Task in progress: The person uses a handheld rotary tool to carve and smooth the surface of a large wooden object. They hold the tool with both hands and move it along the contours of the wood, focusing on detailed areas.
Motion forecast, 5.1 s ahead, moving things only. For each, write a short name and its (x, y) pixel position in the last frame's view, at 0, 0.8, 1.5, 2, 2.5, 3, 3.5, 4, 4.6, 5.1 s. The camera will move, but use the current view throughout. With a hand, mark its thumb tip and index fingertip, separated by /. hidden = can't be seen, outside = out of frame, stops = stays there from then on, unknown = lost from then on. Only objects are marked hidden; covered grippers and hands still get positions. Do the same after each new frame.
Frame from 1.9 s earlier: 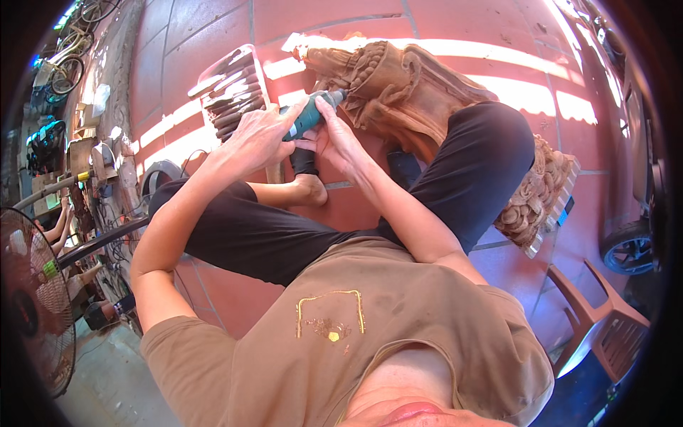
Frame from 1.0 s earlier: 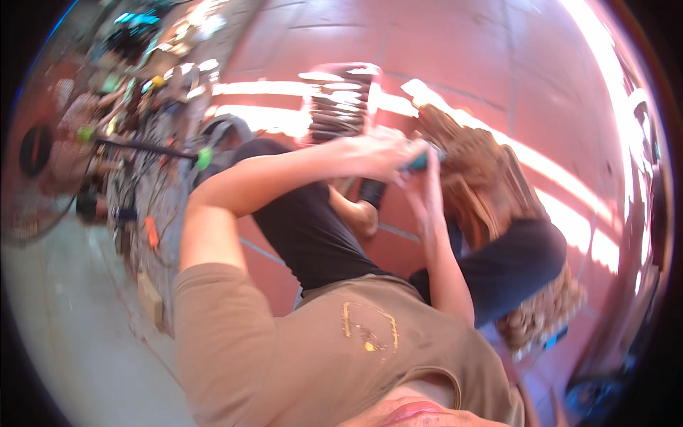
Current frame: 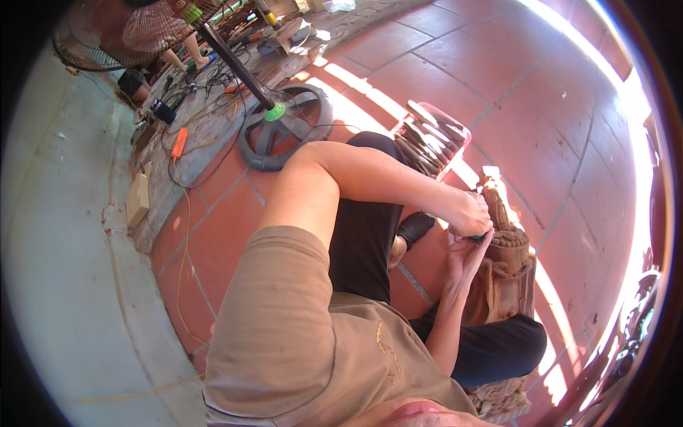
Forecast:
left hand: (461, 230)/(471, 225) (464, 233)/(472, 225) (456, 230)/(464, 226) (454, 229)/(489, 222) (463, 224)/(495, 219) (469, 230)/(503, 223) (473, 230)/(502, 225) stops

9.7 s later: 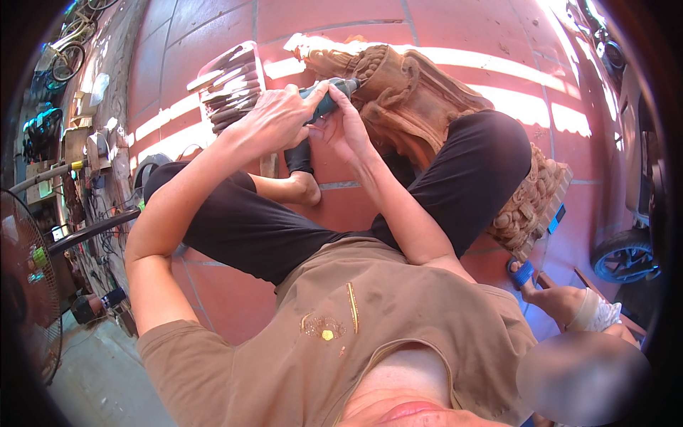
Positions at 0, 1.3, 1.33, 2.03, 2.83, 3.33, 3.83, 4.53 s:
teal handheld rotary tool: (323, 100) (321, 108) (321, 107) (315, 105) (312, 112) (314, 108) (310, 113) (313, 108)
left hand: (298, 124)/(322, 79) (293, 133)/(316, 87) (293, 135)/(316, 88) (291, 131)/(315, 85) (290, 137)/(310, 92) (288, 136)/(311, 88) (286, 137)/(307, 92) (292, 131)/(315, 85)
right hand: (336, 88)/(317, 89) (331, 95)/(313, 98) (330, 96)/(312, 99) (327, 92)/(307, 97) (323, 97)/(304, 101) (326, 95)/(306, 100) (321, 98)/(301, 103) (326, 93)/(307, 97)

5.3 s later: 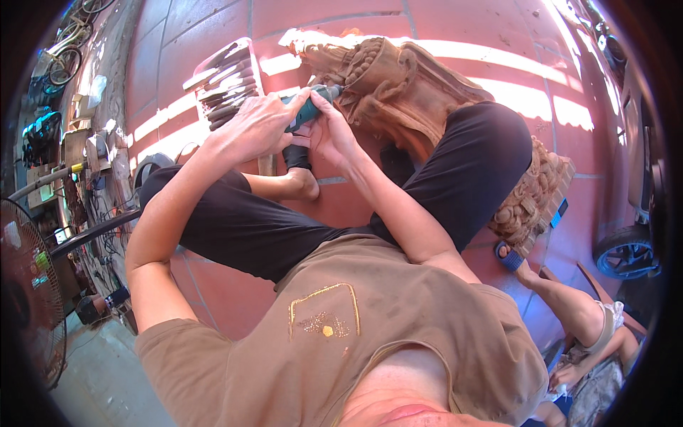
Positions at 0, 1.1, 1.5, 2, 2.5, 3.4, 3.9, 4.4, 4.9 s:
teal handheld rotary tool: (307, 108) (314, 99) (320, 93) (317, 99) (321, 95) (320, 95) (321, 97) (316, 104) (324, 102)
left hand: (282, 132)/(305, 84) (292, 122)/(317, 76) (299, 115)/(318, 71) (294, 124)/(317, 79) (297, 122)/(317, 75) (296, 123)/(319, 74) (299, 124)/(321, 75) (292, 131)/(317, 81) (297, 127)/(324, 81)
right hand: (318, 91)/(299, 97) (328, 82)/(309, 86) (333, 78)/(314, 80) (327, 85)/(309, 89) (332, 83)/(313, 85) (330, 82)/(312, 86) (334, 80)/(313, 86) (329, 85)/(307, 94) (337, 85)/(317, 88)

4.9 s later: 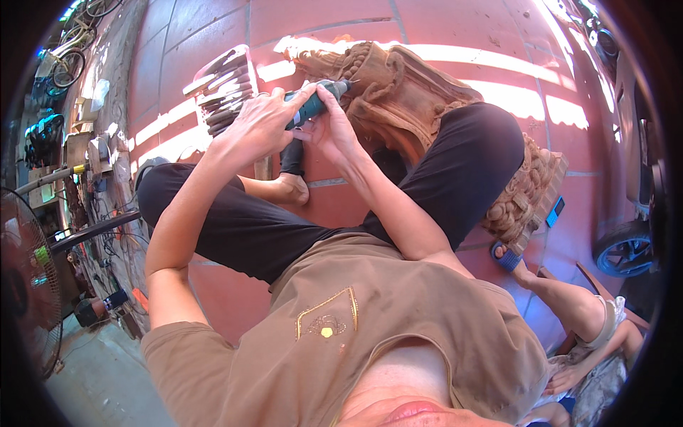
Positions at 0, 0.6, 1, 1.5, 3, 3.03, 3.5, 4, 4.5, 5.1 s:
teal handheld rotary tool: (312, 104) (325, 97) (326, 97) (322, 106) (326, 106) (325, 106) (321, 113) (321, 110) (332, 103) (337, 103)
left hand: (287, 127)/(312, 83) (303, 118)/(326, 79) (309, 122)/(326, 80) (296, 132)/(322, 86) (296, 130)/(324, 87) (296, 131)/(323, 89) (295, 139)/(323, 93) (293, 135)/(321, 88) (305, 127)/(330, 83) (311, 128)/(332, 86)
right hand: (324, 87)/(306, 91) (340, 82)/(317, 84) (339, 84)/(318, 86) (333, 92)/(314, 95) (337, 90)/(317, 95) (336, 91)/(316, 96) (332, 97)/(314, 102) (334, 93)/(314, 96) (344, 87)/(322, 91) (349, 87)/(326, 92)

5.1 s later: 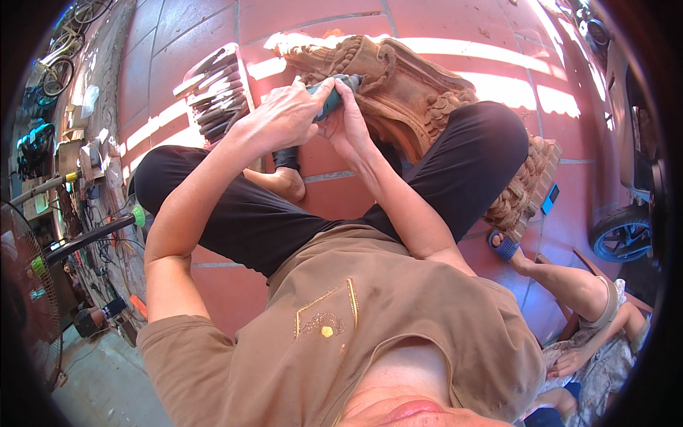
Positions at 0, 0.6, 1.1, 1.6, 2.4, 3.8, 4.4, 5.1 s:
left hand: (305, 122)/(326, 79) (305, 122)/(326, 78) (307, 122)/(326, 79) (310, 124)/(328, 80) (309, 128)/(329, 86) (320, 131)/(333, 88) (309, 129)/(325, 88) (308, 124)/(331, 83)

